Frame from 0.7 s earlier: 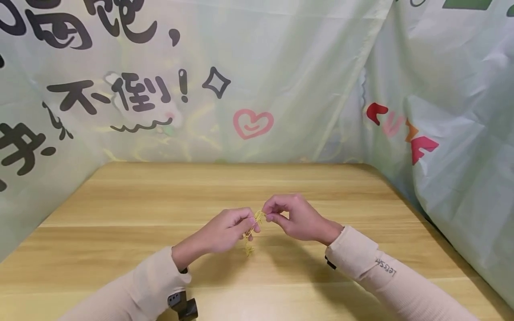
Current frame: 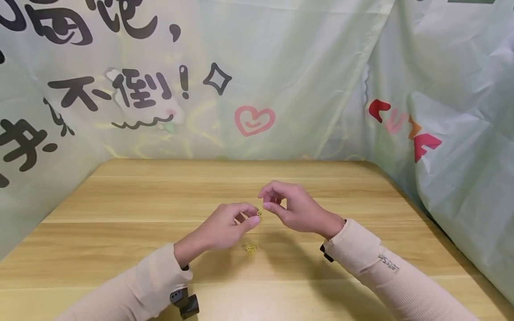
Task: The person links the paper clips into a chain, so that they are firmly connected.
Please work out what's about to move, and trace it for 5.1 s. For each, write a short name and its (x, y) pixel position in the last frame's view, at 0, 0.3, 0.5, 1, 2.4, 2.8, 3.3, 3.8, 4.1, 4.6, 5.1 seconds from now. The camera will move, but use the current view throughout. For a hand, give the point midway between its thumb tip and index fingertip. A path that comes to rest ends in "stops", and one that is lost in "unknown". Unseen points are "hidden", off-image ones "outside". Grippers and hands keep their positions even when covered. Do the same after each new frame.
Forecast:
left hand: (264, 222) (263, 223) (262, 224) (256, 223) (259, 225) (258, 226) (257, 225) (256, 224) (256, 224) (253, 222) (259, 219)
right hand: (266, 205) (261, 206) (261, 204) (266, 214) (272, 227) (274, 225) (265, 213) (263, 209) (262, 210) (263, 208) (258, 201)

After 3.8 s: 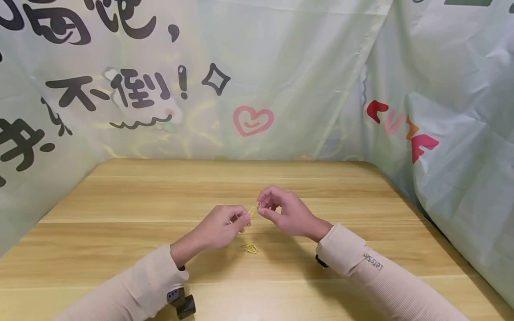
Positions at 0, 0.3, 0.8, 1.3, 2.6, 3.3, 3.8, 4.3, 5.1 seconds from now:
right hand: (262, 209) (260, 210) (261, 208) (257, 201) (273, 224) (275, 222) (266, 211) stops

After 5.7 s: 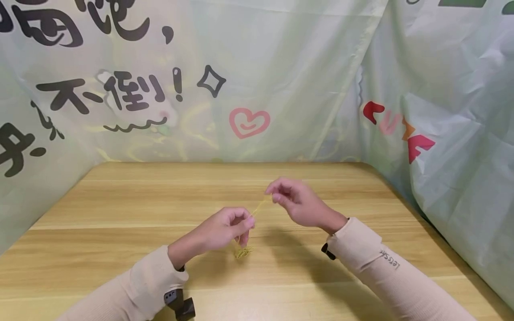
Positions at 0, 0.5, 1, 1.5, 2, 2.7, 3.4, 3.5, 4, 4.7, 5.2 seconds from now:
yellow paper clip chain: (245, 234) (267, 201) (276, 198) (275, 206) (263, 235) (254, 237) (242, 238) stops
left hand: (257, 228) (254, 246) (246, 244) (237, 240) (240, 230) (256, 214) (236, 208) (236, 209) (238, 210) (237, 211) (242, 214)
right hand: (274, 196) (299, 159) (313, 148) (315, 157) (286, 173) (254, 195) (249, 211) (247, 214) (246, 220) (251, 222) (286, 223)

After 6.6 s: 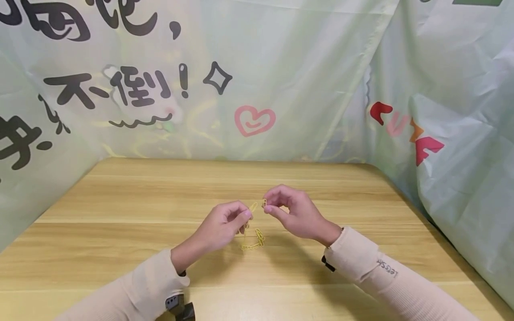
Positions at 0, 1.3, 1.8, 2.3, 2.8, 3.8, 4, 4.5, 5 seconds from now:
yellow paper clip chain: (249, 238) (253, 235) (259, 219) (265, 198) (288, 189) (273, 238) (265, 240) (261, 245) (254, 245)
left hand: (255, 219) (264, 237) (262, 241) (261, 248) (249, 243) (241, 232) (239, 230) (246, 227) (247, 222)
right hand: (268, 208) (269, 194) (266, 168) (287, 144) (334, 124) (311, 193) (295, 205) (273, 210) (266, 220)

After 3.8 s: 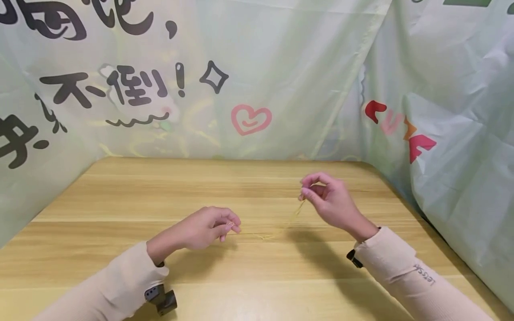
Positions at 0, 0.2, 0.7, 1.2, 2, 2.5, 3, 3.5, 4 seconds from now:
yellow paper clip chain: (269, 235) (261, 237) (257, 242) (251, 242) (242, 243) (245, 240) (247, 240) (248, 239) (255, 229)
left hand: (238, 229) (236, 227) (243, 223) (243, 219) (248, 217) (251, 215) (251, 216) (250, 217) (244, 223)
right hand: (306, 190) (291, 202) (269, 207) (262, 217) (260, 217) (258, 220) (257, 217) (260, 212) (273, 215)

